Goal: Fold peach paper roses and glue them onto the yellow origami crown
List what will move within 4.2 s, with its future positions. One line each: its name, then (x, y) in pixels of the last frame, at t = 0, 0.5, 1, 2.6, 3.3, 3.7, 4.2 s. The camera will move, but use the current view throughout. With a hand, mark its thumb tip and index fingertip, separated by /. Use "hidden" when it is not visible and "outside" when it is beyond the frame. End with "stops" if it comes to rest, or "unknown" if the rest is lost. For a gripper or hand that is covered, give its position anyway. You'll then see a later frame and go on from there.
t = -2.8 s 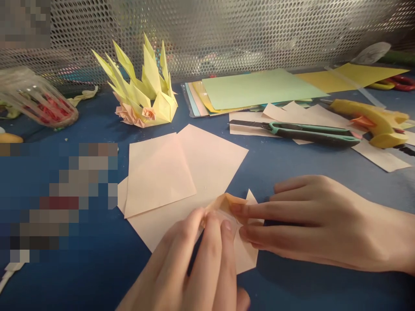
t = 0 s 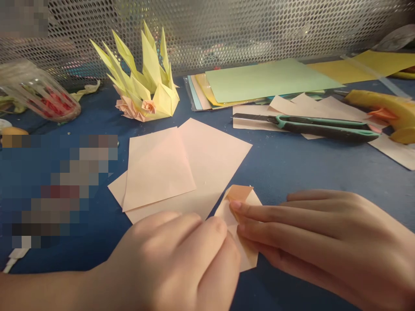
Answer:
small folded peach paper: (239, 226) (237, 227) (237, 228) (237, 222) (239, 229) (237, 235) (211, 166)
left hand: (240, 256)/(215, 258) (239, 267)/(224, 260) (231, 270)/(223, 263) unknown

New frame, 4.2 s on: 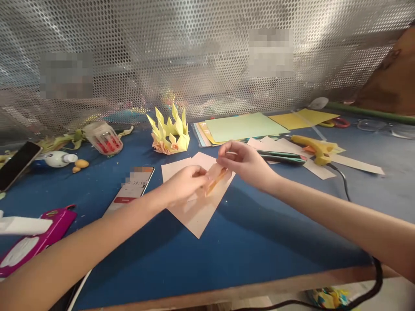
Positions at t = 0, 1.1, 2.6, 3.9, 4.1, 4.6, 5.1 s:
small folded peach paper: (217, 178) (218, 163) (219, 172) (219, 173) (222, 169) (218, 164) (217, 168)
left hand: (214, 178)/(211, 181) (214, 157)/(210, 152) (210, 160)/(209, 173) (210, 155)/(211, 169) (224, 168)/(217, 156) (223, 167)/(218, 161) (213, 162)/(209, 152)

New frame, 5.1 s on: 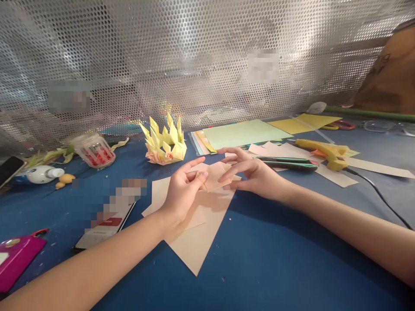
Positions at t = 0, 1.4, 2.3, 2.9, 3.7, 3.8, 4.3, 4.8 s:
small folded peach paper: (216, 177) (219, 160) (218, 161) (216, 162) (218, 164) (218, 164) (220, 165) (222, 175)
left hand: (211, 171)/(206, 159) (220, 175)/(216, 169) (216, 169)/(203, 163) (213, 167)/(200, 158) (217, 169)/(201, 161) (217, 168)/(201, 161) (219, 170)/(205, 157) (226, 181)/(218, 172)
right hand: (222, 187)/(220, 183) (222, 176)/(222, 171) (221, 176)/(219, 172) (222, 172)/(218, 168) (220, 171)/(227, 136) (222, 169)/(225, 138) (222, 170)/(217, 147) (224, 193)/(215, 179)

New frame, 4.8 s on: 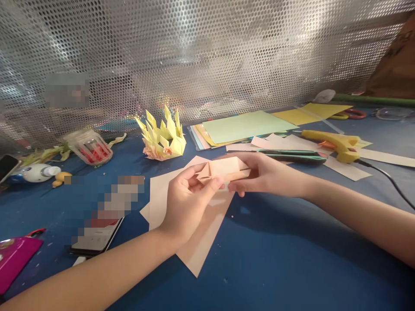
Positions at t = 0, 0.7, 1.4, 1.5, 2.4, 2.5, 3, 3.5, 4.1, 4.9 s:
small folded peach paper: (224, 170) (237, 191) (237, 195) (231, 190) (225, 177) (225, 177) (228, 182) (228, 183) (228, 179) (226, 178)
left hand: (227, 177)/(219, 168) (233, 176)/(222, 188) (235, 183)/(224, 168) (230, 178)/(218, 169) (232, 179)/(227, 175) (230, 177)/(228, 175) (224, 175)/(231, 171) (232, 176)/(230, 169) (228, 177)/(227, 174) (225, 169)/(229, 182)
right hand: (226, 190)/(216, 175) (230, 221)/(225, 230) (238, 225)/(241, 243) (226, 210)/(228, 223) (223, 175)/(217, 173) (225, 174)/(218, 173) (233, 169)/(233, 176) (234, 174)/(234, 181) (224, 170)/(213, 164) (227, 164)/(219, 167)

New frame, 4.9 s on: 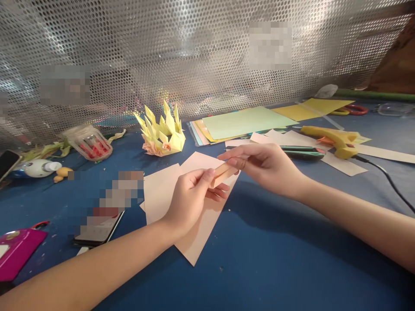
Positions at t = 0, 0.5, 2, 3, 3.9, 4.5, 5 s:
small folded peach paper: (224, 173) (223, 174) (226, 190) (220, 181) (223, 186) (215, 178) (217, 177)
left hand: (222, 164)/(227, 177) (225, 167)/(231, 179) (241, 194)/(241, 196) (231, 177)/(220, 178) (231, 176)/(225, 188) (219, 168)/(214, 180) (218, 165)/(212, 177)
right hand: (224, 159)/(217, 162) (221, 164)/(219, 166) (226, 185)/(220, 184) (221, 190)/(225, 185) (213, 178)/(229, 179) (210, 187)/(228, 189) (209, 183)/(228, 186)

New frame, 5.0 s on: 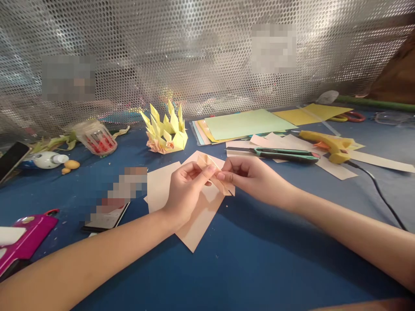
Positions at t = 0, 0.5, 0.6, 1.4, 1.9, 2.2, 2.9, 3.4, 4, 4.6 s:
small folded peach paper: (217, 175) (211, 170) (211, 169) (220, 169) (222, 178) (222, 179) (224, 179) (216, 174) (217, 173) (223, 160)
left hand: (218, 163)/(213, 175) (212, 158)/(207, 167) (213, 159)/(206, 168) (220, 165)/(214, 181) (223, 170)/(220, 177) (225, 172)/(219, 180) (228, 174)/(219, 183) (218, 167)/(210, 179) (218, 163)/(212, 176) (205, 151)/(218, 161)
right hand: (210, 179)/(227, 184) (215, 177)/(229, 183) (216, 176)/(230, 182) (226, 159)/(223, 156) (219, 175)/(224, 176) (218, 176)/(224, 177) (216, 176)/(229, 176) (214, 184)/(224, 184) (212, 179)/(225, 182) (228, 159)/(222, 162)

